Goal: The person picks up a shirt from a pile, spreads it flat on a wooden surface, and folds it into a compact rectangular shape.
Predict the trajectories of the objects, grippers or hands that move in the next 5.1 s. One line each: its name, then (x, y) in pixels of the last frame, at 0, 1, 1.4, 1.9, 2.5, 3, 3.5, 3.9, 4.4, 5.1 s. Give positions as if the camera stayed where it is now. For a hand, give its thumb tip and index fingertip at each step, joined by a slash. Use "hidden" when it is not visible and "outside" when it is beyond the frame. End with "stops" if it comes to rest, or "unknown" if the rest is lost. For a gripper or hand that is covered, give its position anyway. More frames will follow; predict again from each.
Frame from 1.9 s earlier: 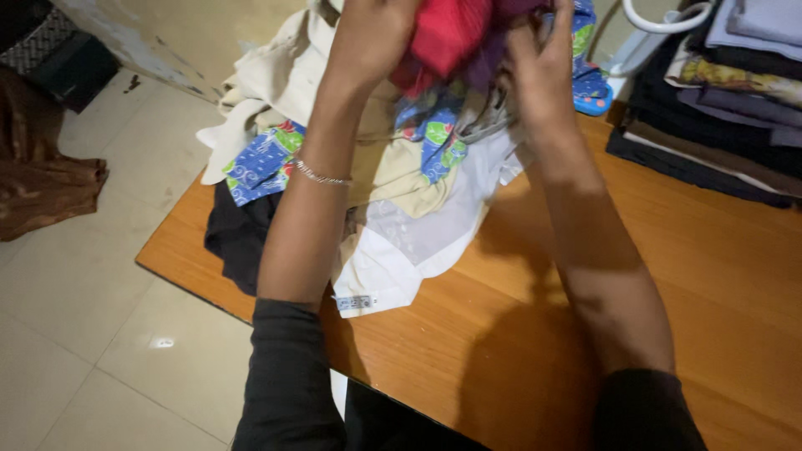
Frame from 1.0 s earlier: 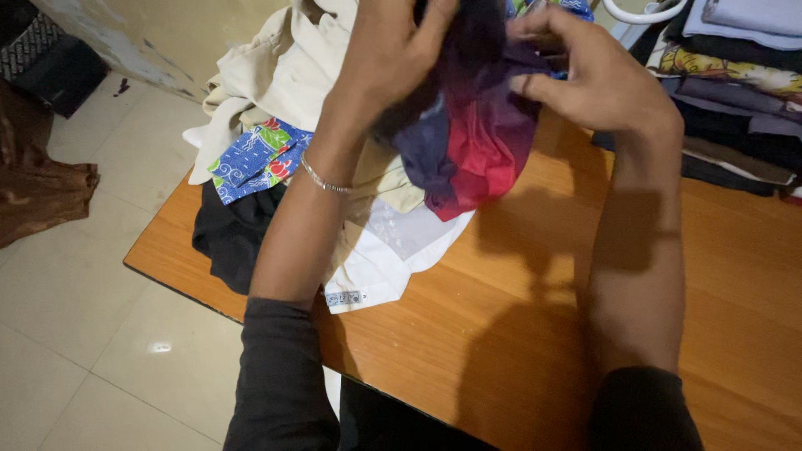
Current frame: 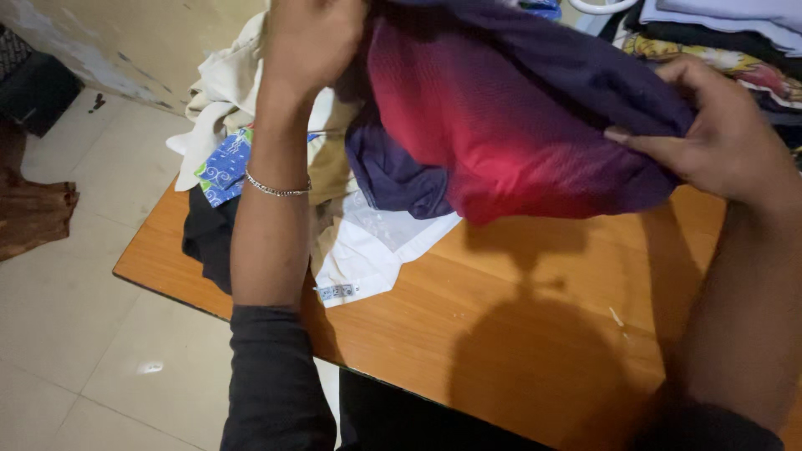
red and purple football jersey: (501, 119) (605, 149) (544, 280) (529, 275) (539, 265) (522, 267) (539, 261) (583, 271) (579, 279) (624, 313)
right hand: (619, 137)/(637, 93) outside outside (674, 168)/(670, 161) (445, 314)/(452, 257) (602, 226)/(625, 199) (655, 208)/(677, 174) (645, 169)/(668, 166) (636, 160)/(675, 145) (585, 200)/(623, 169)

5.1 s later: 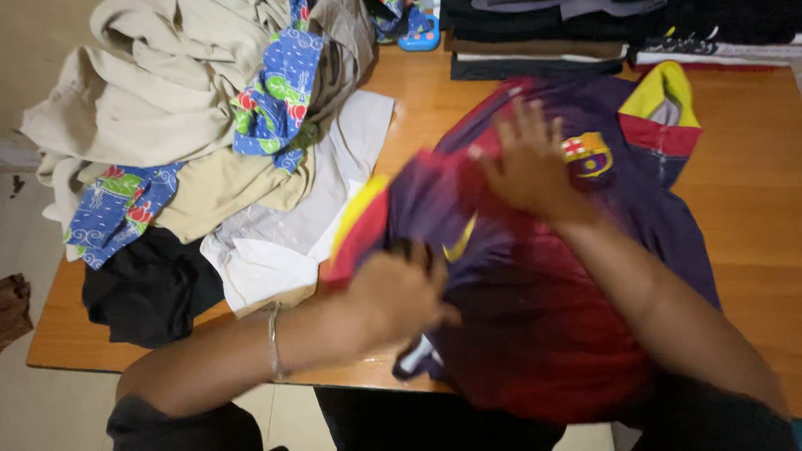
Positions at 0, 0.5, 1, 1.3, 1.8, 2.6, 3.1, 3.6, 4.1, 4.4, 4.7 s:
red and purple football jersey: (533, 251) (499, 277) (471, 273) (486, 271) (496, 250) (525, 233) (536, 211) (554, 233) (560, 235) (556, 232) (556, 228)
left hand: (452, 312)/(429, 260) (402, 164)/(381, 152) (322, 131)/(319, 105) (414, 163)/(428, 149) (458, 146)/(433, 80) (478, 161)/(479, 129) (477, 188)/(475, 134) (459, 165)/(449, 113) (454, 166)/(446, 117) (444, 237)/(440, 176) (439, 240)/(424, 201)
right hand: (472, 156)/(496, 115) (418, 293)/(382, 256) (458, 195)/(464, 186) (522, 185)/(528, 177) (591, 191)/(569, 159) (614, 112)/(664, 84) (635, 68)/(682, 52) (656, 111)/(673, 89) (648, 135)/(651, 122) (581, 132)/(604, 92) (611, 125)/(648, 110)

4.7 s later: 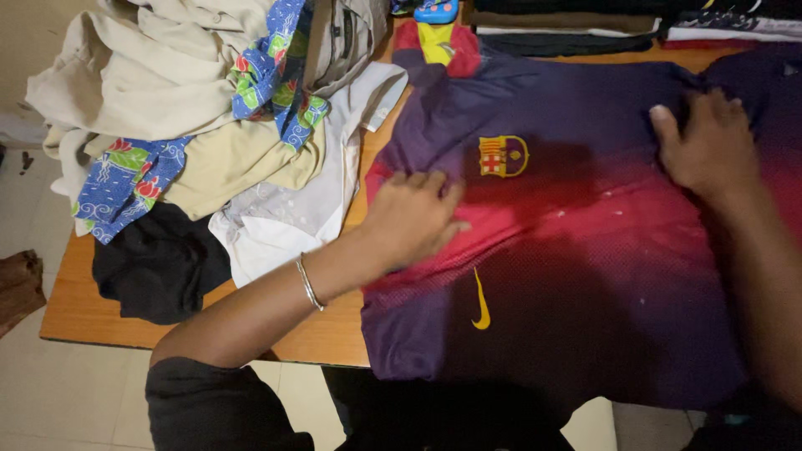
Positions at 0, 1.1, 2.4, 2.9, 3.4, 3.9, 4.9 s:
left hand: (468, 226)/(454, 185) (396, 105)/(415, 90) (398, 108)/(418, 62) (398, 104)/(421, 57) (406, 97)/(450, 71) (409, 84)/(410, 69) (390, 88)/(402, 77)
right hand: (654, 114)/(694, 100) (516, 91)/(524, 80) (430, 19)/(432, 10) (504, 1)/outside (465, 79)/(427, 23) (485, 59)/(485, 24) (541, 103)/(553, 102)

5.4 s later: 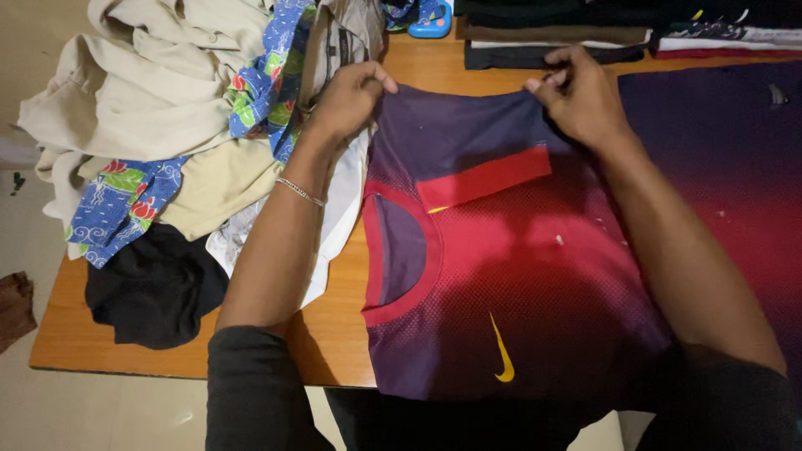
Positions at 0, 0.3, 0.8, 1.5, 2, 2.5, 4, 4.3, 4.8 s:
red and purple football jersey: (583, 238) (582, 234) (591, 232) (597, 233) (591, 236) (589, 231) (606, 232) (618, 240) (607, 234)
left hand: (385, 88)/(395, 90) (397, 91)/(388, 80) (486, 144)/(482, 131) (466, 146)/(456, 90) (465, 170)/(449, 92) (457, 122)/(436, 91) (414, 89)/(401, 67) (466, 124)/(460, 76) (471, 146)/(453, 88)
right hand: (536, 84)/(553, 59) (554, 74)/(557, 48) (691, 94)/(733, 71) (634, 93)/(649, 76) (495, 159)/(514, 94) (503, 141)/(537, 79) (543, 111)/(565, 72) (530, 115)/(550, 71) (526, 115)/(544, 78)

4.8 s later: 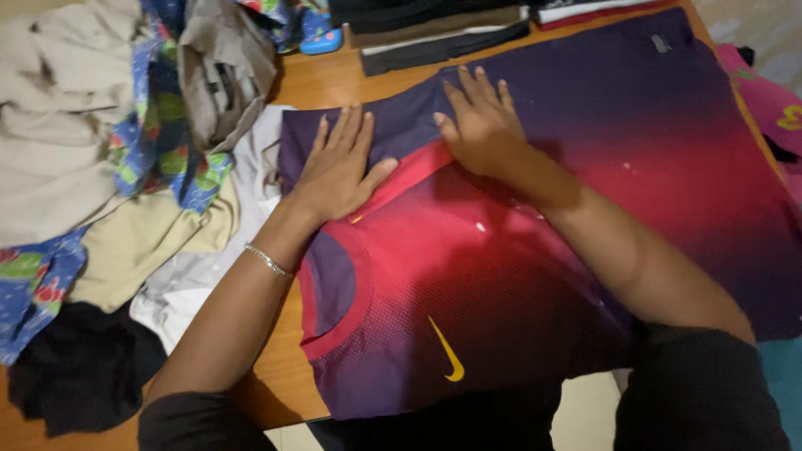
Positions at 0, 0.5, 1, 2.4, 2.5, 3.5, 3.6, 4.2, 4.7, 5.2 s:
red and purple football jersey: (539, 219) (525, 216) (531, 220) (528, 220) (531, 220) (524, 257) (526, 259) (520, 246) (509, 229) (509, 224)
left hand: (392, 162)/(363, 109) (383, 154)/(357, 134) (330, 131)/(334, 115) (325, 128)/(318, 114) (324, 128)/(318, 115) (329, 260)/(331, 248) (328, 251)/(328, 239) (335, 176)/(319, 171) (400, 208)/(388, 151) (398, 196)/(384, 145)
right hand: (440, 122)/(449, 83) (439, 123)/(449, 87) (514, 79)/(526, 70) (555, 71)/(545, 56) (560, 77)/(552, 56) (595, 144)/(610, 123) (592, 152)/(611, 128) (556, 144)/(594, 99) (441, 179)/(438, 120) (443, 164)/(449, 112)

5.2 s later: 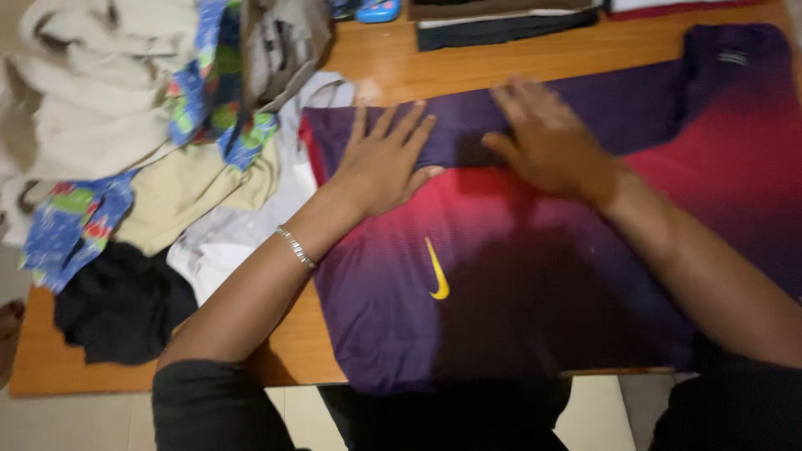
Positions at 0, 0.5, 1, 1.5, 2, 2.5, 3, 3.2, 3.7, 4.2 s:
red and purple football jersey: (551, 213) (557, 229) (558, 220) (572, 218) (569, 216) (560, 217) (552, 220) (547, 218) (555, 217) (568, 193)
left hand: (437, 171)/(429, 115) (460, 150)/(456, 102) (569, 140)/(570, 130) (563, 160)/(571, 114) (520, 170)/(511, 103) (353, 141)/(341, 101) (360, 179)/(359, 170) (399, 139)/(389, 127) (414, 131)/(405, 94) (364, 102)/(359, 78)
right hand: (489, 142)/(503, 86) (760, 73)/outside outside (583, 107)/(603, 63) (685, 55)/(749, 33) (678, 58)/(739, 34) (679, 73)/(717, 48) (659, 77)/(681, 60) (584, 95)/(625, 50) (622, 58)/(693, 29)

